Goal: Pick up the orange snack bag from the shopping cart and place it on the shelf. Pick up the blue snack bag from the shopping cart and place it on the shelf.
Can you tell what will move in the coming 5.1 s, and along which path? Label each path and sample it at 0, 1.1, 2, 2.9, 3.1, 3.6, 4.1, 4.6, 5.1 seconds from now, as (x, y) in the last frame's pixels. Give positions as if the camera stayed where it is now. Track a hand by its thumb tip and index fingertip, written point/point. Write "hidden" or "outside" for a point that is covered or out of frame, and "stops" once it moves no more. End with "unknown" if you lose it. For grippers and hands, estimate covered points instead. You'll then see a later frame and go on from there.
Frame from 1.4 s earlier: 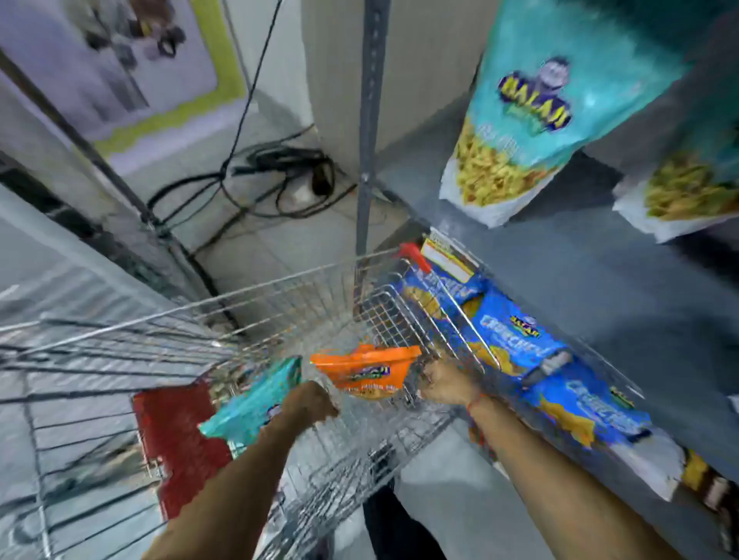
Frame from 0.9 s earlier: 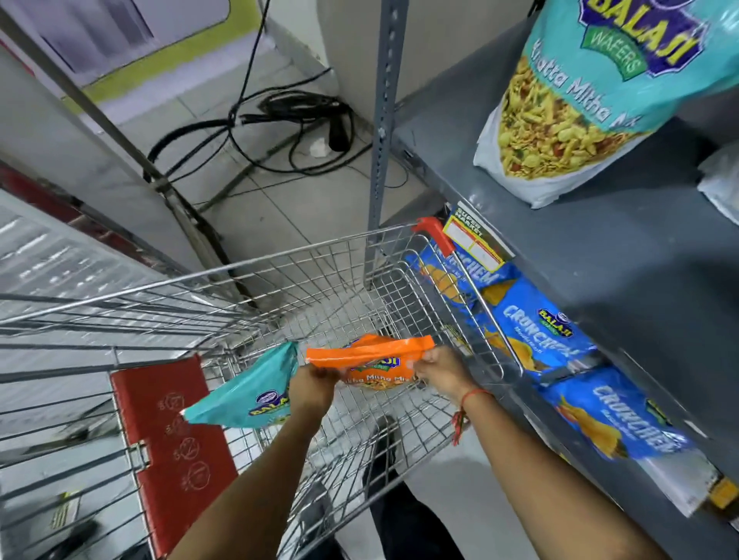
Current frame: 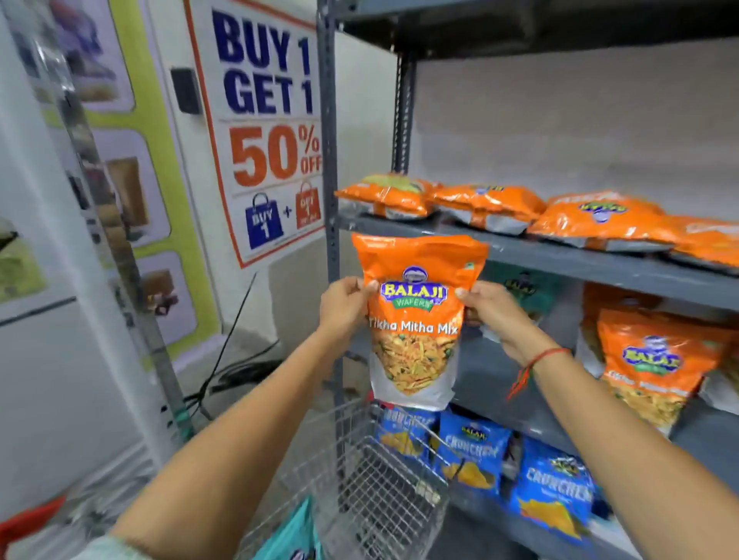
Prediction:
orange Balaji Tikha Mitha Mix snack bag: (415, 320) (687, 392) outside outside stops
teal-blue Balaji Khatta Mitha snack bag: (294, 540) (294, 540) (294, 540) (294, 540) (294, 540) (294, 540) (288, 548) (328, 470) (407, 295)
left hand: (377, 284)/(371, 301) (648, 345)/(645, 363) outside (512, 330)/(507, 322) (370, 353)/(361, 351) outside outside (296, 489)/(295, 502) (365, 264)/(365, 271)
right hand: (454, 292)/(446, 301) outside outside (570, 358)/(576, 344) (445, 370)/(444, 359) (333, 540)/(326, 527) (313, 531)/(317, 536) (358, 464)/(366, 468) (447, 267)/(442, 274)

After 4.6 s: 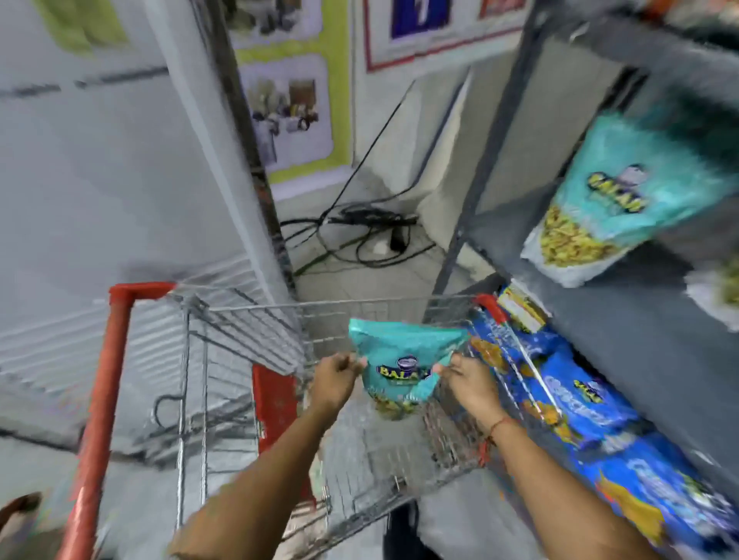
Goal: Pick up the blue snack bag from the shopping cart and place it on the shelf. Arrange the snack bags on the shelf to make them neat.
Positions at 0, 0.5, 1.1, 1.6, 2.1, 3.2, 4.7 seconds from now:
teal-blue Balaji Khatta Mitha snack bag: (402, 366) (667, 207) outside outside outside outside outside
left hand: (366, 365)/(360, 380) (604, 106)/(592, 125) outside (703, 251)/(693, 261) outside (704, 366)/(677, 313) outside
right hand: (436, 373)/(444, 385) outside outside outside outside (703, 387)/outside outside

